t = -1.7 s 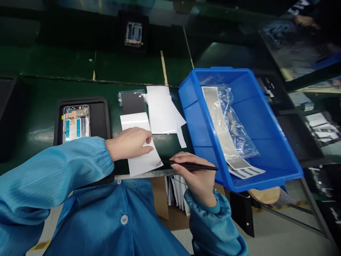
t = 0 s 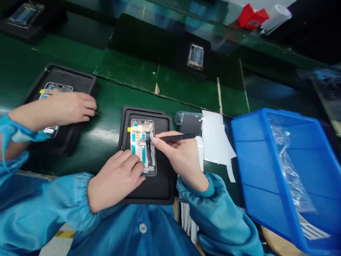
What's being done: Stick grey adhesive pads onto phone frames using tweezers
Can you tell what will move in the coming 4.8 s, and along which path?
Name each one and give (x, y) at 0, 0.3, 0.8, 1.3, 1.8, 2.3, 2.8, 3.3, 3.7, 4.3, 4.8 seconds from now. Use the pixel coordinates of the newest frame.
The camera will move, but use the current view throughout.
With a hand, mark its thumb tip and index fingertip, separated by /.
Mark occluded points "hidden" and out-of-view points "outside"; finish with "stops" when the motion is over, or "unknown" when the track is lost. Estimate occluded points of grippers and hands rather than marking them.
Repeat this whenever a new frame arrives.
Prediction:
black tweezers: (173, 138) (166, 133) (164, 132) (165, 133) (165, 132) (165, 132) (180, 138) (245, 132) (239, 131) (235, 136) (233, 135)
clear film with black adhesive strips: (190, 123) (190, 123) (190, 123) (190, 123) (190, 123) (190, 123) (190, 123) (190, 123) (190, 123) (195, 129) (194, 129)
left hand: (143, 175)/(141, 168) (140, 167)/(139, 158) (132, 154)/(132, 144) (133, 154)/(133, 143) (132, 153)/(133, 142) (133, 153)/(133, 141) (133, 152)/(140, 138) (146, 149)/(148, 140) (193, 121)/(191, 113) (201, 122)/(198, 124) (202, 122)/(196, 126)
right hand: (153, 138)/(156, 137) (147, 134)/(150, 134) (146, 135)/(148, 134) (146, 135)/(148, 134) (146, 135)/(149, 134) (146, 135)/(148, 135) (160, 138)/(163, 136) (224, 126)/(226, 122) (223, 125)/(224, 122) (220, 129)/(222, 126) (218, 129)/(222, 126)

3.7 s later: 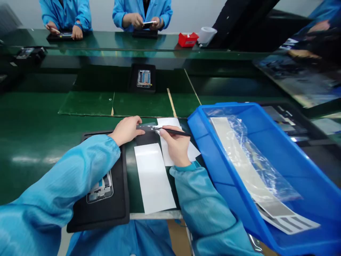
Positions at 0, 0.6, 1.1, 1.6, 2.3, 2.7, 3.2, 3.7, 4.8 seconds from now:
black tweezers: (173, 132) (168, 137) (167, 136) (167, 133) (107, 140) (105, 141) (105, 141) (105, 141) (178, 160)
black tray with phone frame: (101, 186) (101, 186) (101, 186) (101, 186) (101, 186) (101, 186) (101, 186) (101, 186) (37, 163)
left hand: (143, 132)/(141, 125) (147, 131)/(148, 132) (147, 131)/(148, 135) (125, 132)/(126, 126) (86, 161)/(89, 152) (86, 161)/(90, 152) (86, 161)/(90, 152) (88, 163)/(95, 153) (17, 155)/(12, 163)
right hand: (160, 129)/(162, 127) (155, 134)/(157, 131) (155, 134)/(157, 131) (153, 134)/(156, 132) (92, 147)/(98, 147) (91, 148)/(98, 147) (91, 148)/(98, 147) (90, 149)/(97, 148) (162, 159)/(165, 155)

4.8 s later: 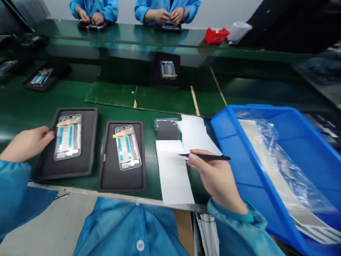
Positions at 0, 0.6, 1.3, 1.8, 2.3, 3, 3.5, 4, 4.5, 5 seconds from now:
black tweezers: (207, 156) (206, 130) (207, 131) (208, 134) (208, 133) (205, 133) (137, 126) stops
black tray with phone frame: (68, 143) (64, 137) stops
clear film with black adhesive strips: (167, 129) (167, 129) (172, 132) (173, 133) (174, 134) (165, 131) stops
left hand: (53, 134)/(49, 141) (171, 127)/(169, 118) (178, 126)/(177, 126) (179, 126)/(177, 128) (179, 126)/(177, 128) (131, 124)/(134, 117) (120, 147)/(121, 138) (120, 148)/(121, 137) (120, 148)/(120, 137) (122, 148)/(123, 135)
right hand: (189, 153)/(190, 151) (192, 127)/(195, 123) (193, 128)/(196, 125) (192, 129)/(195, 126) (192, 128)/(195, 126) (190, 129)/(193, 128) (123, 129)/(128, 130) stops

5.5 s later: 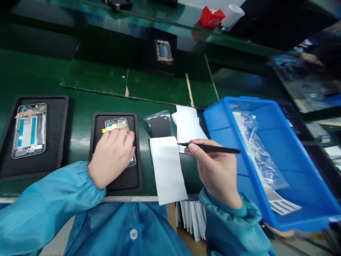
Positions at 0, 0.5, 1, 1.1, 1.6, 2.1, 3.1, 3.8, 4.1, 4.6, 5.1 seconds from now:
black tweezers: (210, 149) (215, 175) (224, 185) (214, 175) (205, 152) (199, 150) (201, 151) (201, 151) (215, 155) (187, 158) (159, 150)
white backing sheet with grey adhesive pads: (168, 170) (177, 172) (183, 185) (175, 179) (163, 180) stops
small grey adhesive pad: hidden hidden hidden hidden hidden hidden (177, 149) (176, 150) (180, 152) (147, 161) (128, 155)
left hand: (132, 145)/(132, 134) (164, 149)/(159, 155) (188, 155)/(180, 148) (175, 153)/(168, 153) (167, 155)/(170, 148) (168, 159)/(174, 149) (169, 159)/(174, 148) (170, 159)/(173, 147) (168, 155)/(169, 150) (145, 155)/(147, 160) (122, 149)/(125, 147)
right hand: (187, 144)/(190, 140) (196, 169)/(193, 163) (201, 177)/(195, 178) (201, 170)/(192, 169) (190, 152)/(189, 148) (186, 148)/(186, 145) (185, 148)/(186, 146) (185, 148)/(186, 146) (194, 150)/(198, 148) (166, 159)/(170, 154) (141, 152)/(145, 149)

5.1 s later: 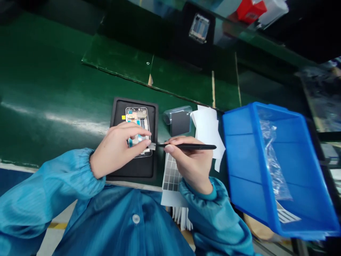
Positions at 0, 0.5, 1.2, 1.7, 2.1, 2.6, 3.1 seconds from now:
black tweezers: (188, 146) (160, 117) (158, 117) (157, 118) (169, 119) (201, 125) (228, 125)
black tray with phone frame: (134, 137) (134, 137) (134, 137) (134, 137) (134, 137) (134, 142) (48, 119)
small grey adhesive pad: (152, 146) (135, 123) (134, 122) (134, 122) hidden hidden hidden
left hand: (147, 140)/(150, 138) (128, 129)/(130, 123) (128, 128)/(130, 121) (129, 130)/(133, 123) (129, 132)/(137, 122) (122, 129)/(125, 118) (41, 89)/(42, 68)
right hand: (165, 146)/(170, 143) (142, 119)/(146, 119) (140, 119)/(144, 119) (140, 119)/(144, 120) (150, 119)/(154, 118) (180, 122)/(183, 121) (211, 120)/(209, 120)

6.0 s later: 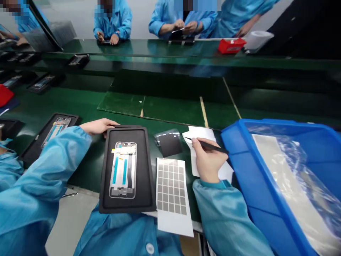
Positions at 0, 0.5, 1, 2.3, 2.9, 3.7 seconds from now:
black tweezers: (208, 146) (207, 147) (206, 150) (202, 150) (204, 146) (137, 147)
clear film with black adhesive strips: (168, 142) (168, 142) (173, 146) stops
left hand: (115, 129)/(118, 128) (171, 140)/(168, 131) (176, 138)/(175, 138) (175, 139)/(174, 141) (142, 131)/(146, 122) (113, 159)/(117, 152)
right hand: (192, 137)/(195, 138) (191, 141)/(193, 139) (190, 145)/(195, 142) (187, 144)/(190, 142) (188, 140)/(190, 141) (124, 147)/(126, 147)

